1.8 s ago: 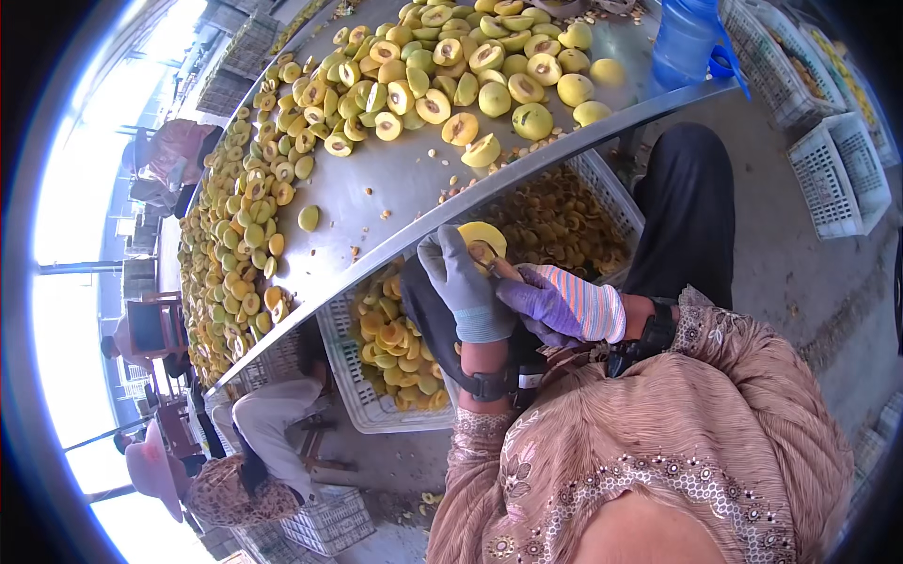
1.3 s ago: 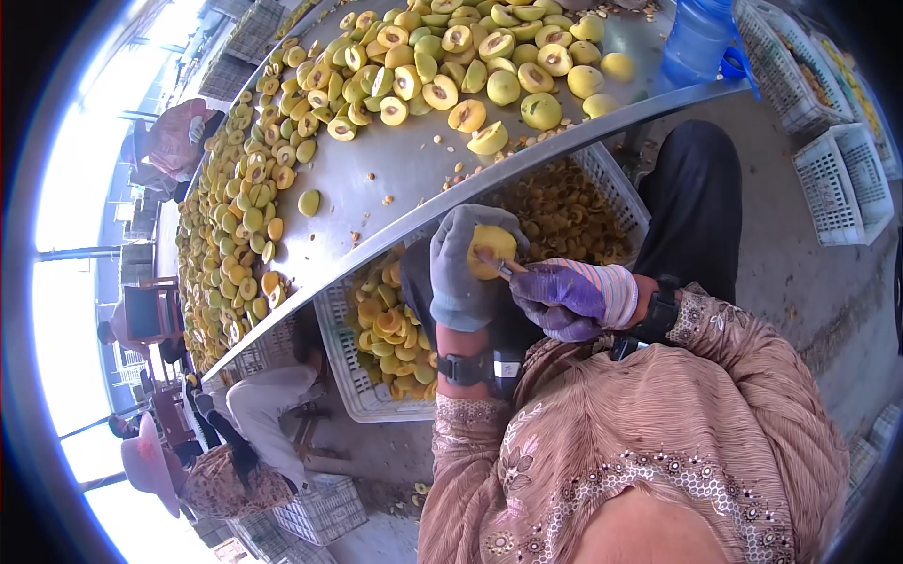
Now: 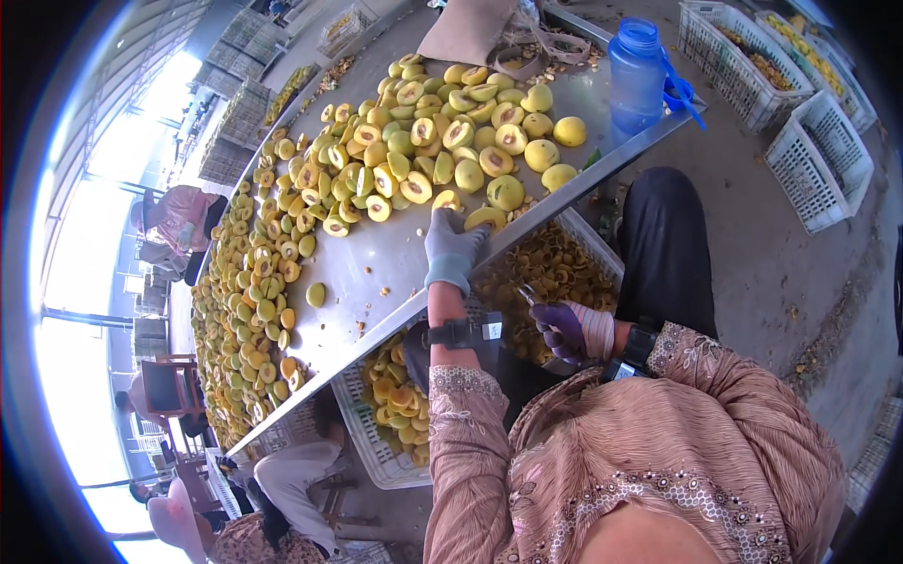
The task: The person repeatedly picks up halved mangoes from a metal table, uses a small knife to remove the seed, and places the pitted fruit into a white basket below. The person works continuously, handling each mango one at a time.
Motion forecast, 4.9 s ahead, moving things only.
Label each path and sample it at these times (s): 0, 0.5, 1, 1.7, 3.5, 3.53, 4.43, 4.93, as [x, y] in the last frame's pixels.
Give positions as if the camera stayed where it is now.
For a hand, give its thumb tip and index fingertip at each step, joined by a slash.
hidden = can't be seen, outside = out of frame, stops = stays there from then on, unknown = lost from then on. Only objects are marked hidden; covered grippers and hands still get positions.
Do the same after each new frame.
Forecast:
small pitting knife with wooden handle: [529, 298] [513, 292] [490, 314] [501, 332] [518, 337] [509, 341] [541, 295] [502, 283]
pale yellow mango half: [485, 220] [412, 285] [440, 309] [466, 330] [446, 315] [433, 319] hidden hidden
orange-yellow mango half: [447, 202] [447, 202] [447, 202] [447, 202] [447, 202] [447, 202] [447, 202] [435, 278]
left hand: [484, 220]/[462, 217] [382, 276]/[415, 254] [380, 311]/[433, 274] [420, 326]/[466, 299] [405, 302]/[428, 288] [395, 307]/[417, 294] [467, 211]/[443, 199] [417, 266]/[423, 250]
right hand: [535, 309]/[545, 326] [517, 304]/[525, 332] [495, 340]/[498, 342] [499, 351]/[503, 348] [526, 353]/[524, 370] [528, 350]/[529, 366] [540, 310]/[556, 324] [507, 310]/[524, 323]

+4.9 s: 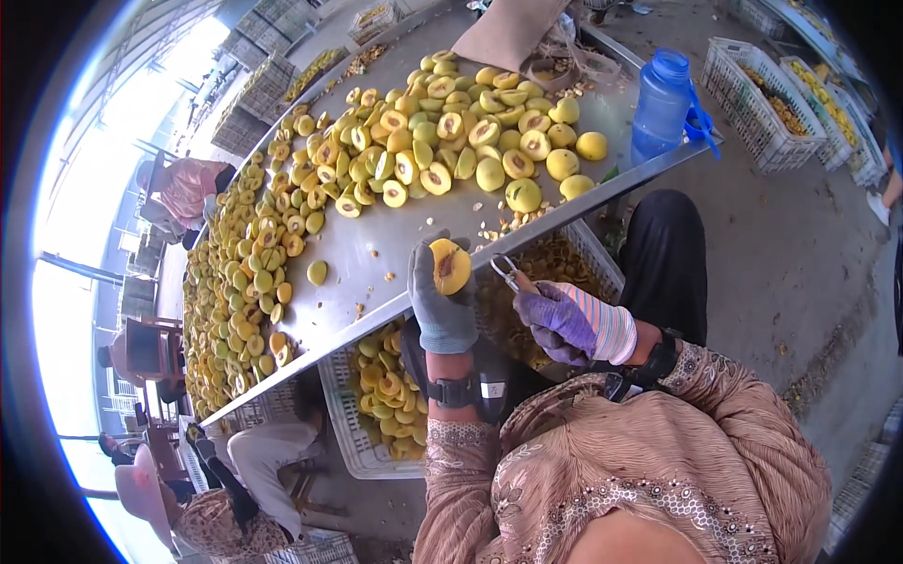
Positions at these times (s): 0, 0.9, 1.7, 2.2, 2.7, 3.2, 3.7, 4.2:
small pitting knife with wooden handle: [515, 278] [498, 320] [502, 335] [495, 325] [534, 315] [544, 316] [532, 314] [460, 312]
orange-yellow mango half: [449, 265] [481, 305] [488, 316] [482, 304] [384, 367] hidden hidden hidden
green-skinned mango half: [317, 272] [317, 272] [317, 272] [317, 272] [317, 272] [317, 272] [352, 257] [409, 299]
left hand: [433, 251]/[439, 237] [448, 287]/[471, 278] [459, 284]/[493, 291] [431, 293]/[476, 275] [361, 358]/[373, 348] [330, 277]/[302, 264] [349, 254]/[349, 245] [361, 298]/[403, 271]
right hand: [518, 303]/[531, 319] [501, 337]/[526, 363] [502, 347]/[528, 372] [511, 335]/[542, 358] [537, 327]/[548, 341] [544, 324]/[557, 339] [532, 323]/[545, 339] [463, 338]/[471, 349]

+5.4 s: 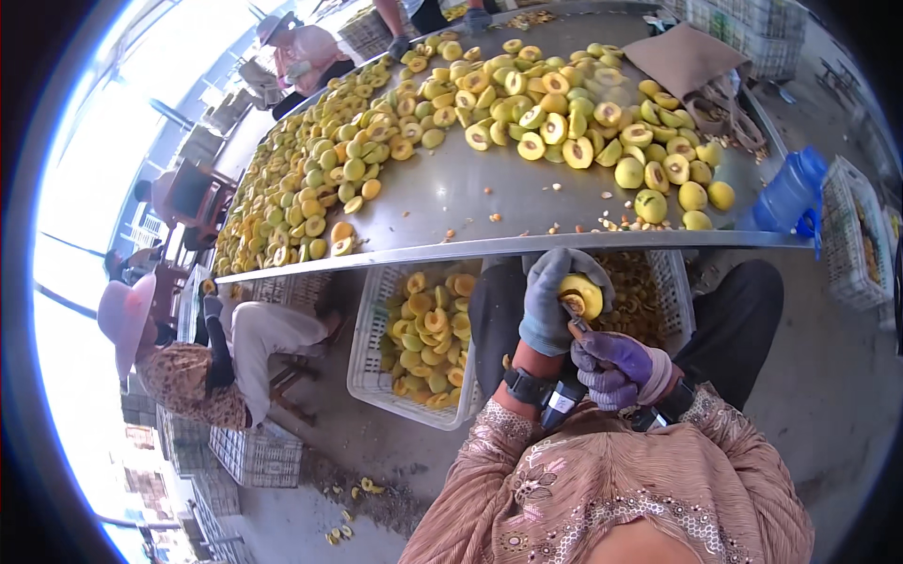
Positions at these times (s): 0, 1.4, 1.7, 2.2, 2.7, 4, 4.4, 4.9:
small pitting knife with wooden handle: [576, 323] [615, 292] [594, 272] [593, 302] [596, 305] [587, 328] [597, 325] [619, 308]
yellow-green mango half: [478, 137] [510, 164] [554, 229] [586, 279] [595, 282] [601, 285] hidden hidden
left hand: [559, 253]/[591, 271] [515, 161]/[512, 154] [523, 198]/[551, 210] [553, 242]/[581, 255] [557, 254]/[584, 254] [552, 247]/[598, 260] [425, 274]/[399, 261] [490, 141]/[475, 120]
right hand: [590, 336]/[599, 364] [606, 298]/[610, 322] [591, 296]/[596, 315] [582, 317]/[585, 336] [589, 323]/[581, 340] [603, 344]/[612, 378] [597, 340]/[608, 354] [615, 325]/[626, 341]

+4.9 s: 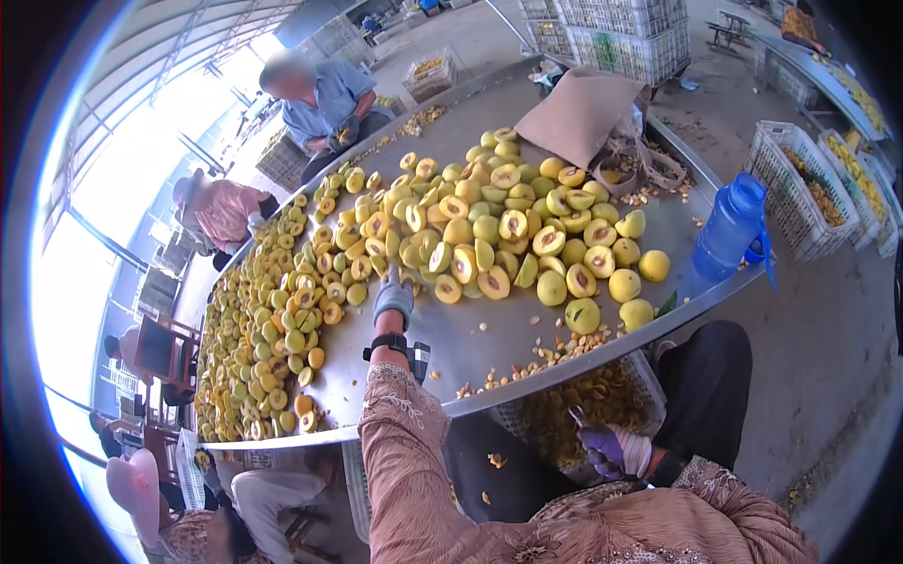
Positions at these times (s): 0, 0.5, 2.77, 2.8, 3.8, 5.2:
small pitting knife with wooden handle: [580, 419] [561, 420] [556, 445] [557, 439] hidden [589, 424]
golden mango half: [406, 278] [436, 356] [445, 450] [443, 452] hidden hidden
left hand: [411, 282]/[391, 262] [432, 337]/[433, 331] [414, 427]/[444, 417] [407, 433]/[435, 422] [448, 404]/[430, 394] [410, 533]/[418, 536]
right hand: [581, 436]/[596, 447] [562, 440]/[577, 455] [562, 447]/[576, 465] [565, 445]/[577, 462] [610, 424]/[615, 438] [600, 438]/[601, 441]

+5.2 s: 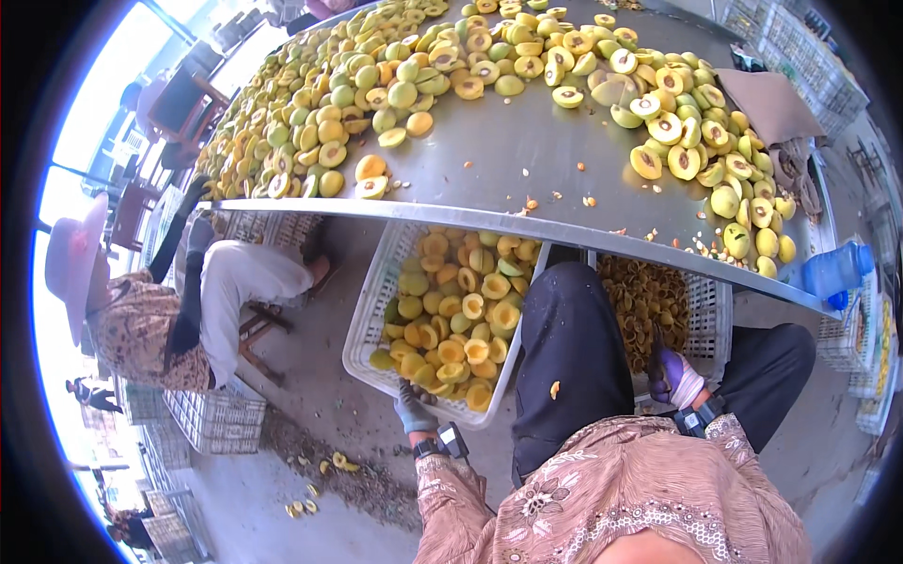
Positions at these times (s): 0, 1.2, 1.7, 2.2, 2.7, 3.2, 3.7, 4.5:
small pitting knife with wooden handle: [659, 343] hidden hidden hidden [683, 345] [669, 343] [697, 317] [724, 288]
round yellow mango half: [645, 162] [645, 162] [645, 162] [645, 162] [645, 162] [645, 162] [645, 162] [651, 216]
white plastic basket of mango halves: [446, 313] [448, 312] [446, 307] [443, 311] [447, 314] [439, 330] [504, 347] [504, 347]
left hand: [402, 378]/[409, 385] [403, 382]/[409, 391] [407, 381]/[410, 389] [403, 382]/[407, 388] [415, 396]/[417, 403] [402, 417]/[407, 422] [455, 243]/[414, 207] [667, 212]/[660, 193]
right hand: [661, 361]/[661, 366] [681, 359]/[682, 375] [682, 350]/[679, 368] [685, 348]/[683, 367] [679, 347]/[678, 366] [665, 346]/[665, 364] [691, 330]/[688, 350] [722, 312]/[709, 328]

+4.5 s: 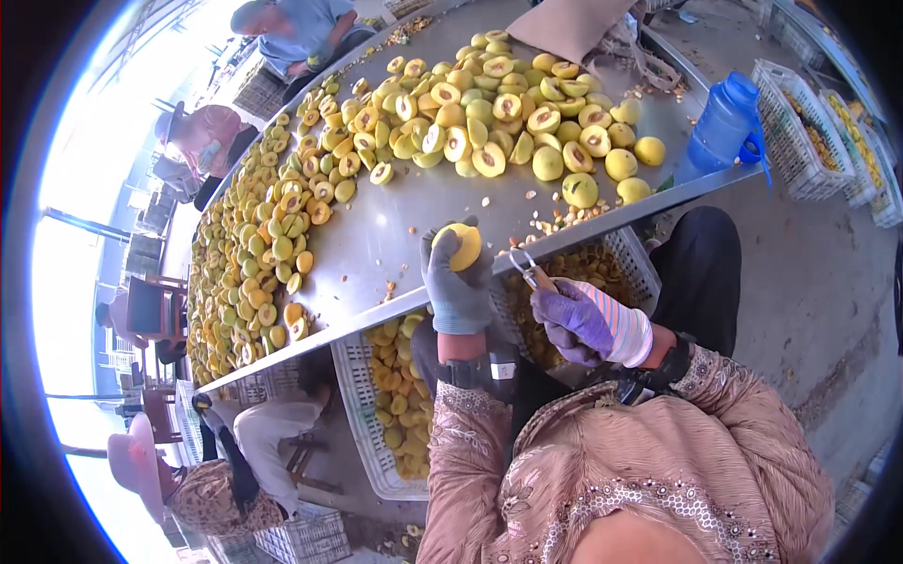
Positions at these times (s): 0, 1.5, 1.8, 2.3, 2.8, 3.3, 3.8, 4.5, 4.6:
small pitting knife with wooden handle: [533, 274] [547, 327] [547, 334] [571, 312] [586, 295] [594, 277] [558, 302] [569, 330] [568, 334]
round yellow mango half: [457, 247] [536, 311] [542, 314] [396, 348] hidden hidden hidden hidden hidden
mango half with dark blemish: [580, 189] [580, 189] [580, 189] [580, 189] [581, 188] [516, 221] [527, 288] [566, 316] [569, 317]
left hand: [458, 239]/[449, 226] [515, 277]/[544, 278] [517, 278]/[558, 292] [390, 329]/[371, 320] [583, 200]/[562, 174] [478, 219]/[506, 202] [481, 270]/[513, 255] [542, 278]/[565, 288] [546, 275]/[566, 288]
right hand: [537, 299]/[545, 314] [558, 335]/[572, 367] [559, 341]/[575, 374] [570, 314]/[577, 338] [585, 305]/[599, 327] [603, 297]/[610, 325] [560, 323]/[566, 341] [578, 334]/[591, 369] [578, 340]/[591, 374]

